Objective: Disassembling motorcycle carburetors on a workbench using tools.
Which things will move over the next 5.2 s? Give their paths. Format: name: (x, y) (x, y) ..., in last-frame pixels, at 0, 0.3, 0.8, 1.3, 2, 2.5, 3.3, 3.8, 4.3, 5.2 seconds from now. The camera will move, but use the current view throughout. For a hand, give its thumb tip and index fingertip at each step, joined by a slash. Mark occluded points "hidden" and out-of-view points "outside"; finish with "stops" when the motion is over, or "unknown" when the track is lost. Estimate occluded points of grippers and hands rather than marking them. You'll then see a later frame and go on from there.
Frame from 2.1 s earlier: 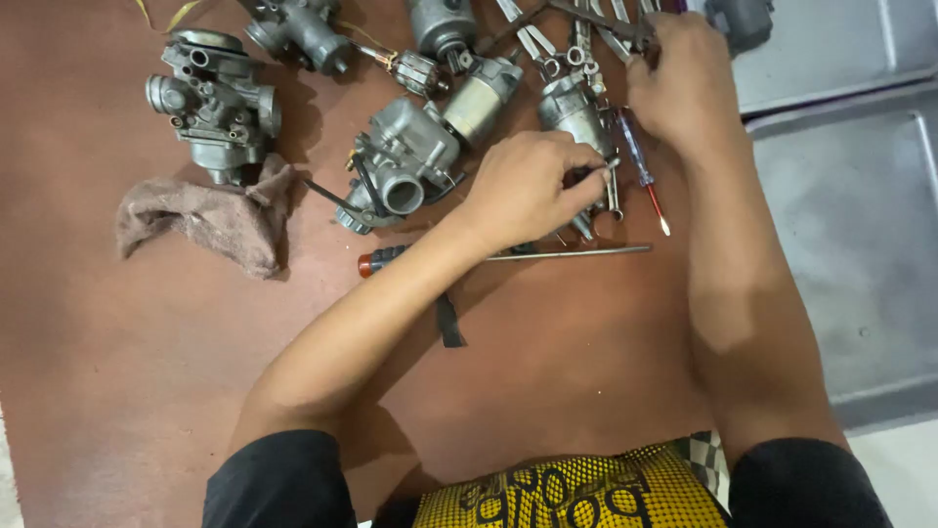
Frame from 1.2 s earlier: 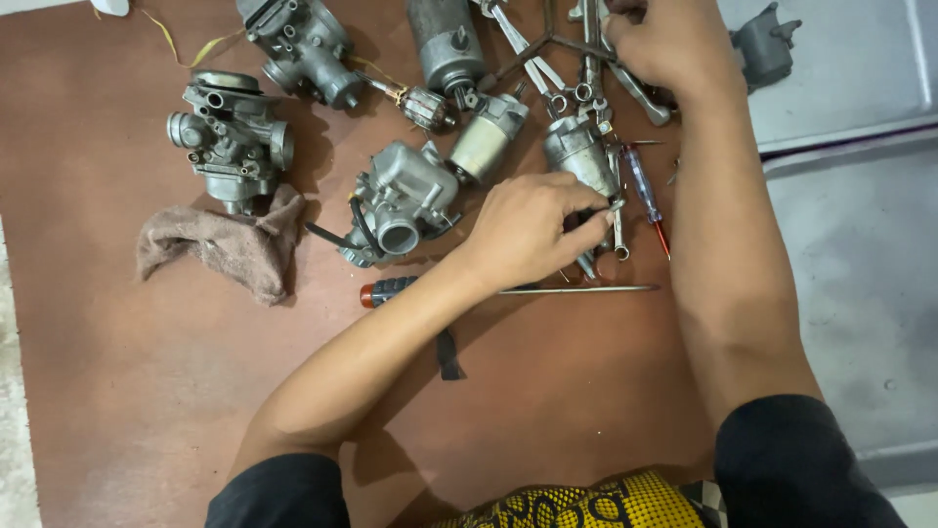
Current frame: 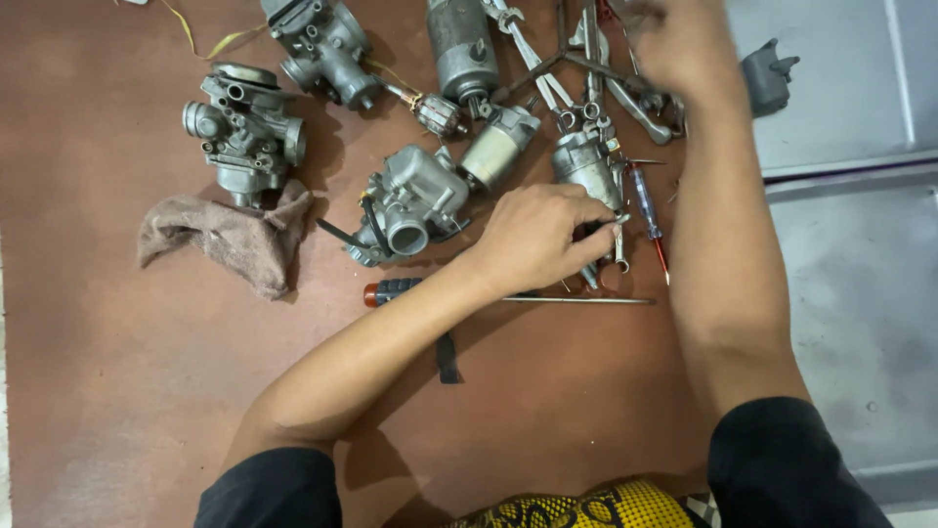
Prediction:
silver brake lever: (632, 106) (632, 106) (632, 106) (632, 106) (643, 118) (703, 122) stops
long steel combination wrench: (592, 59) (592, 59) (592, 59) (592, 59) (592, 59) (592, 59) (592, 59) (592, 59) (592, 59) (593, 30)
right hand: (653, 37)/(632, 4) (679, 32)/(667, 5) (686, 15)/outside (638, 52)/(612, 29) (647, 50)/(625, 21) (617, 47)/(602, 27) (655, 68)/(682, 44) (627, 69)/(637, 40) (613, 83)/(625, 32) (602, 80)/(631, 72)

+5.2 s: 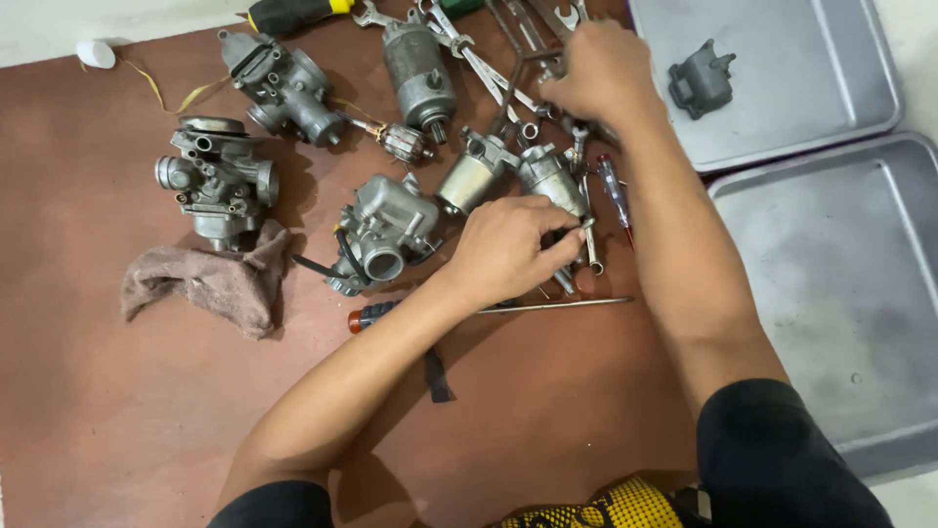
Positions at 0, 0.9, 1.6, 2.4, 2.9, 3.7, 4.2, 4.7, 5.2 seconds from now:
long steel combination wrench: (536, 47) (549, 20) (561, 24) stops
thin dark metal pick tool: hidden hidden hidden (594, 88) (572, 44) (568, 32) (562, 43) (576, 46) hidden
right hand: (560, 91)/(586, 81) (537, 63)/(548, 59) (582, 103)/(574, 93) (639, 78)/(628, 75) (619, 37)/(591, 30) (617, 49)/(590, 12) (616, 53)/(588, 11) (622, 62)/(591, 48) (600, 101)/(575, 81)

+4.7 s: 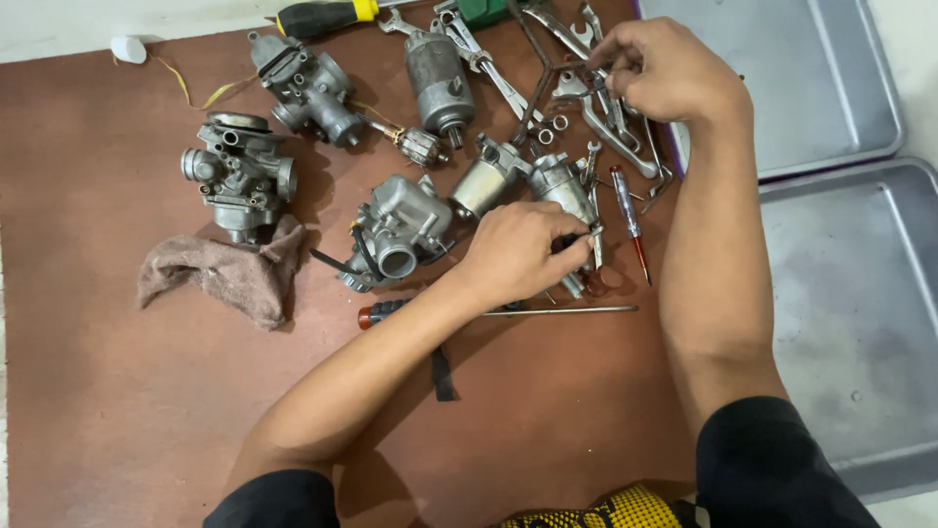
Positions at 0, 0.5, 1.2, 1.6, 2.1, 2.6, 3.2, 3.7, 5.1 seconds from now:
green hex key holder: (484, 10) (484, 10) (484, 10) (484, 10) (484, 10) (484, 10) outside (520, 35) (616, 43)
dark Y-shaped socket wrench: (548, 67) (548, 67) (548, 67) (548, 67) (552, 77) (565, 86) (573, 80) stops
right hand: (628, 82)/(598, 68) (605, 118)/(582, 99) (590, 130)/(575, 98) (585, 125)/(576, 102) (585, 84)/(586, 72) (583, 79)/(596, 66) outside outside (589, 27)/(580, 7)

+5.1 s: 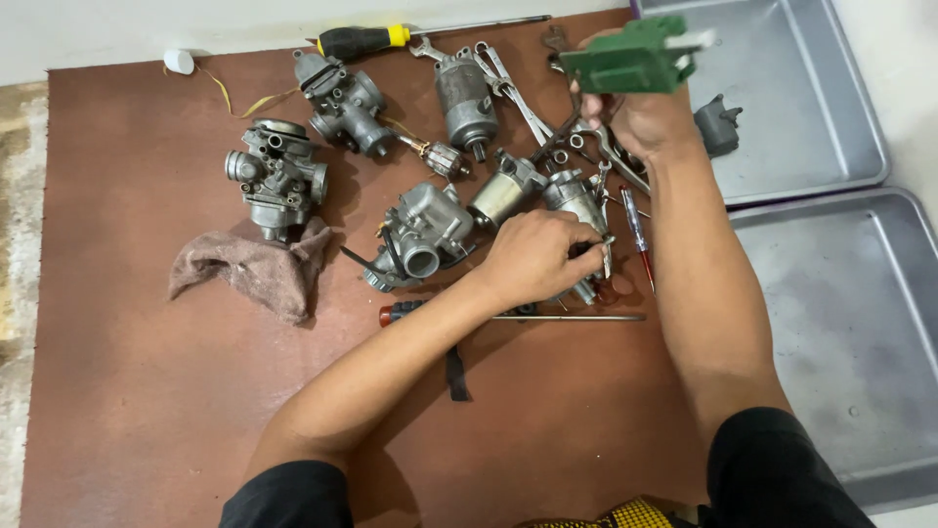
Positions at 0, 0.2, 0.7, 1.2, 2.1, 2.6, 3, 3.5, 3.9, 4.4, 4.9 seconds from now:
green hex key holder: (630, 62) (663, 44) (563, 28) (529, 51) (532, 74) (566, 107) stops
right hand: (597, 62)/(589, 45) (624, 59)/(610, 38) (601, 56)/(592, 48) (575, 58)/(583, 60) (570, 104)/(581, 71) (599, 74)/(607, 51) (487, 122)/(479, 94) (486, 116)/(473, 88) (500, 113)/(486, 89) (569, 110)/(559, 77) (671, 166)/(666, 151)

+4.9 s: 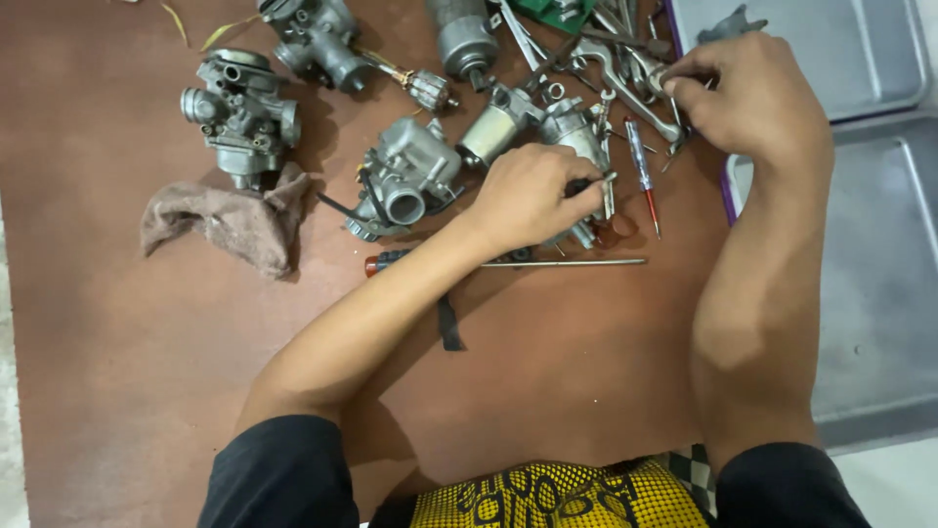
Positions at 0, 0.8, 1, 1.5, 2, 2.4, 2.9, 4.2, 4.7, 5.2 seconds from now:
small metal tool bit: (604, 179) (604, 182) (606, 188) (598, 181) (584, 191) hidden hidden hidden hidden hidden
open carburetor body with red floats: (582, 232) (582, 232) (582, 232) (582, 232) (569, 237) (552, 237) (536, 231) (501, 212) (511, 207) (509, 211)
left hand: (594, 190)/(588, 186) (592, 193)/(583, 190) (595, 198)/(583, 195) (584, 194)/(568, 191) (570, 201)/(556, 202) (560, 197)/(542, 204) (540, 196)/(528, 192) (498, 158)/(479, 155) (491, 157)/(463, 160) (488, 150)/(472, 172)
right hand: (685, 92)/(679, 74) (701, 97)/(696, 81) (675, 103)/(672, 88) (633, 113)/(628, 96) (617, 118)/(619, 98) (615, 122)/(612, 85) (611, 136)/(604, 109) (547, 215)/(550, 206) (558, 206)/(553, 196) (552, 208)/(547, 201)

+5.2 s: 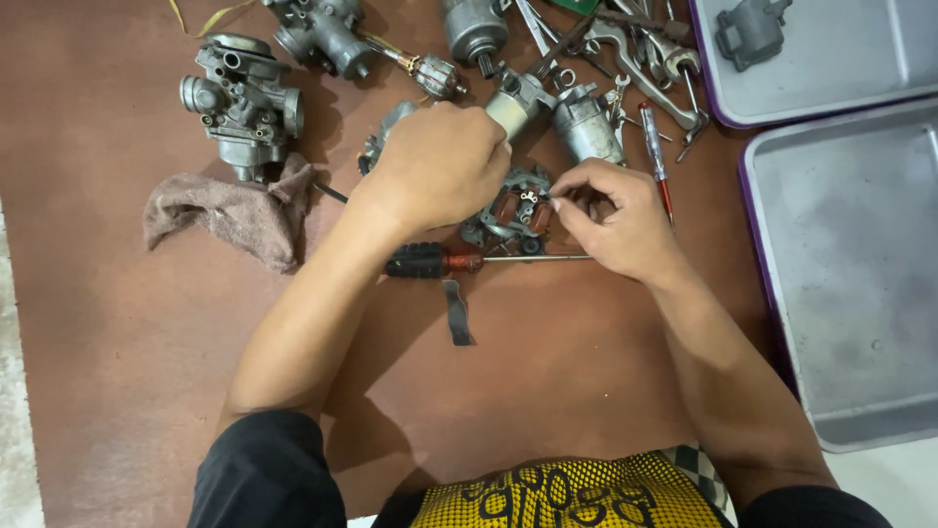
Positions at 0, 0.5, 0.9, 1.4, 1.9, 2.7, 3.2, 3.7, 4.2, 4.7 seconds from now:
open carburetor body with red floats: (516, 207) (520, 209) (516, 209) (515, 212) (515, 211) (525, 198) (541, 193) (545, 193) (568, 190) (618, 176)
left hand: (493, 145)/(476, 168) (495, 176)/(473, 184) (493, 181)/(473, 181) (492, 184)/(474, 187) (492, 185)/(475, 192) (466, 159)/(489, 128) (489, 198)/(503, 158) (490, 203)/(510, 164) (460, 150)/(482, 122) (488, 185)/(519, 131)
right hand: (560, 204)/(555, 197) (551, 201)/(549, 197) (547, 195)/(546, 198) (539, 200)/(546, 195) (546, 203)/(545, 198) (575, 196)/(555, 169) (588, 190)/(570, 165) (529, 232)/(568, 157) (581, 232)/(595, 145) (665, 194)/(590, 147)

